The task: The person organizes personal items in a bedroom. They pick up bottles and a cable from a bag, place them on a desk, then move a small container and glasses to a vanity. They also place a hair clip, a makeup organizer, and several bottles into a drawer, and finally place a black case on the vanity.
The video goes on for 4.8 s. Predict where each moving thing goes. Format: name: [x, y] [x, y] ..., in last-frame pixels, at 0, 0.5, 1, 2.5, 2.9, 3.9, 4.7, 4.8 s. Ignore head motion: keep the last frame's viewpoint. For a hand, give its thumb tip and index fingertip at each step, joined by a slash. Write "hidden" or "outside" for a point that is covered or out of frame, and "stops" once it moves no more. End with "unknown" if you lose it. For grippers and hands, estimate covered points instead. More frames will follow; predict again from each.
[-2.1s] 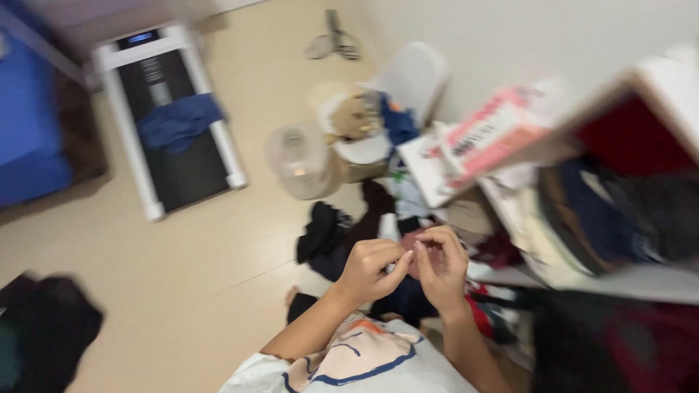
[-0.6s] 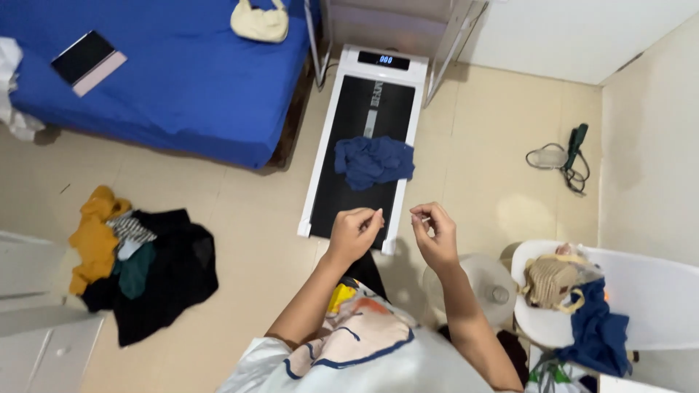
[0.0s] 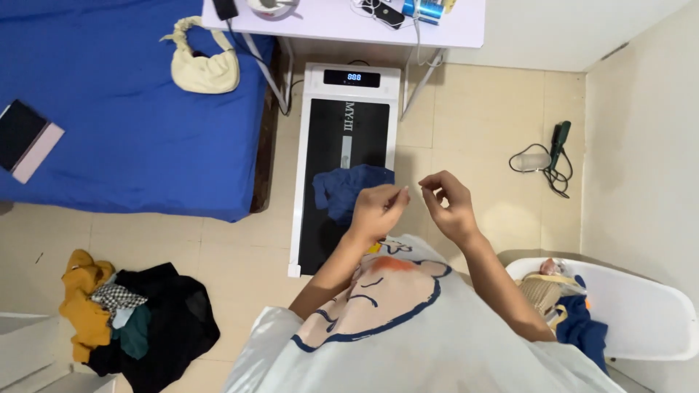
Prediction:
clear sheet of blue star stickers: hidden hidden outside outside [430, 11] outside outside outside
left hand: [408, 188]/[399, 209] [428, 82]/[422, 107] outside outside [437, 52]/[444, 53] outside outside outside
right hand: [425, 190]/[422, 182] [450, 95]/[453, 92] outside outside [439, 25]/[444, 25] outside outside outside

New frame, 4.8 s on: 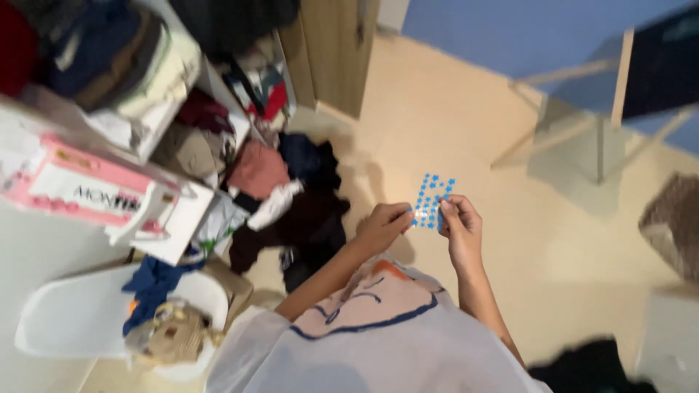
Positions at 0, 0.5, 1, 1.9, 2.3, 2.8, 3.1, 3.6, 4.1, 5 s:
clear sheet of blue star stickers: [433, 201] [351, 24] outside outside outside outside outside outside outside hidden
left hand: [412, 214]/[406, 230] [342, 35]/[334, 53] outside outside outside outside outside outside outside outside
right hand: [446, 204]/[441, 204] [358, 11]/[358, 1] outside outside outside outside outside outside outside outside

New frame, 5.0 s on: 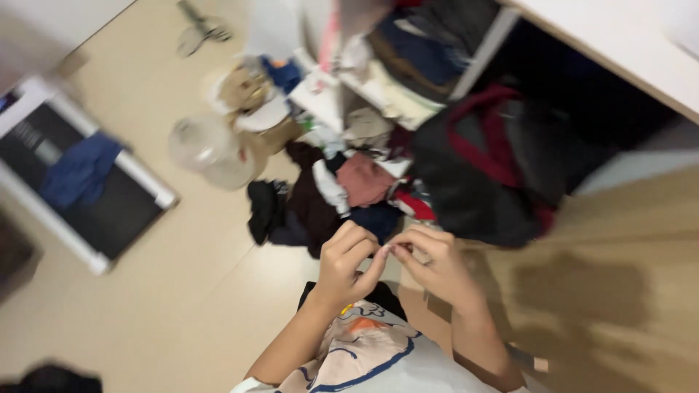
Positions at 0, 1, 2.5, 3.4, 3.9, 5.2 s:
left hand: [387, 243]/[380, 259] outside outside outside outside outside
right hand: [394, 244]/[390, 248] [11, 268]/[16, 273] outside outside outside outside

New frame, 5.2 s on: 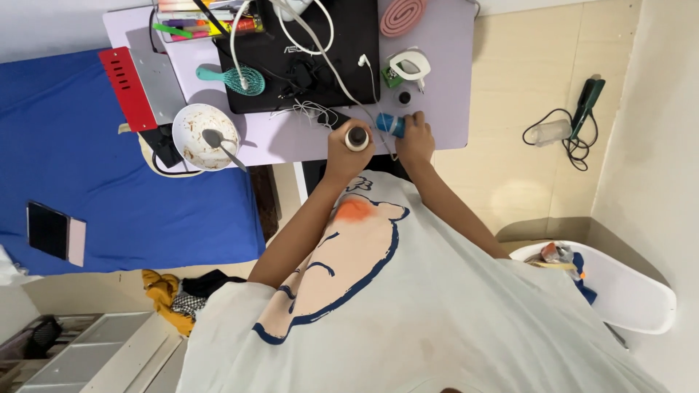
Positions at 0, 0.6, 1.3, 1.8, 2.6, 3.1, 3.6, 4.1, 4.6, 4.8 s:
cream spray bottle with dark cap: [356, 138] [377, 138] [354, 132] [324, 151] [259, 382] outside outside outside outside outside
blue can with blue cap: [393, 126] [411, 134] [379, 124] [342, 140] [248, 377] outside outside outside outside outside
clear bluish spray bottle with black cap: [403, 98] [403, 98] [403, 98] [394, 112] [229, 360] outside outside outside outside outside
left hand: [367, 142]/[371, 139] [396, 140]/[394, 132] [389, 134]/[373, 108] [358, 149]/[336, 126] [256, 369]/[242, 375] outside outside outside outside outside
right hand: [403, 139]/[407, 119] [403, 148]/[417, 130] [396, 110]/[413, 85] [383, 117]/[397, 98] [234, 359]/[217, 360] outside outside outside outside outside

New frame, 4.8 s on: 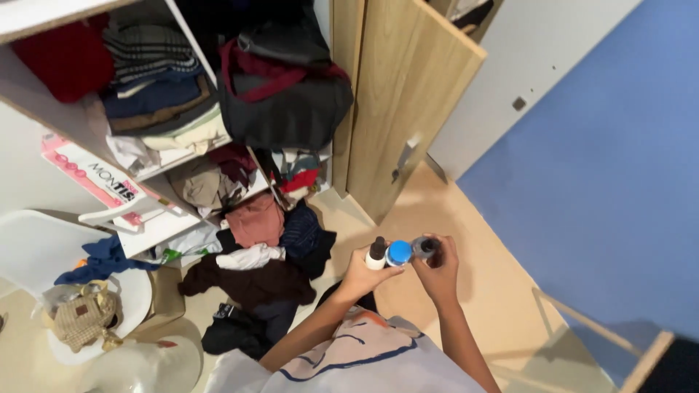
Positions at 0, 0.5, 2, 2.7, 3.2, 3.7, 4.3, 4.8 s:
cream spray bottle with dark cap: [376, 254] [385, 150] outside outside outside outside outside outside
blue can with blue cap: [399, 253] [406, 147] outside outside outside outside outside outside
clear bluish spray bottle with black cap: [426, 248] [432, 136] outside outside outside stops
left hand: [404, 271]/[395, 249] [411, 163]/[403, 148] outside outside outside outside outside outside
right hand: [414, 255]/[425, 236] [418, 148]/[433, 125] outside outside outside outside outside outside

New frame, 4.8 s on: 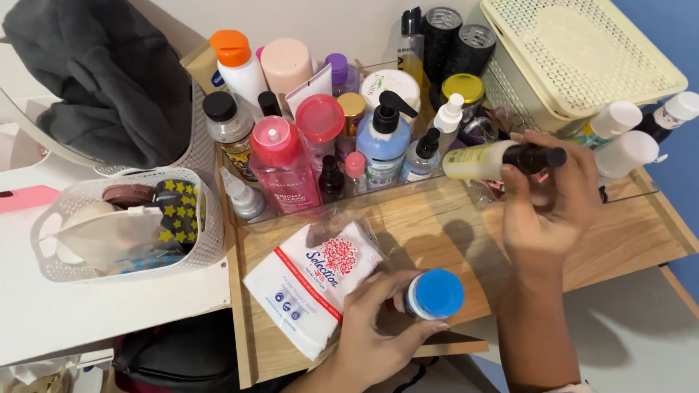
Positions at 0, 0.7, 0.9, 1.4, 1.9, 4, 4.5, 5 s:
cream spray bottle with dark cap: [500, 160] [460, 146] stops
blue can with blue cap: [430, 296] [431, 295] [424, 301] [420, 312] [423, 318] hidden hidden hidden
left hand: [449, 323]/[427, 278] [446, 322]/[426, 281] [439, 329]/[421, 283] [429, 344]/[419, 284] [415, 333]/[423, 298] unknown
right hand: [512, 157]/[528, 140] [458, 142]/[468, 113] [472, 148]/[495, 119] [284, 160]/[295, 91] [260, 152]/[343, 77] [242, 82]/[229, 49] [249, 88]/[232, 70] [245, 76]/[230, 66]

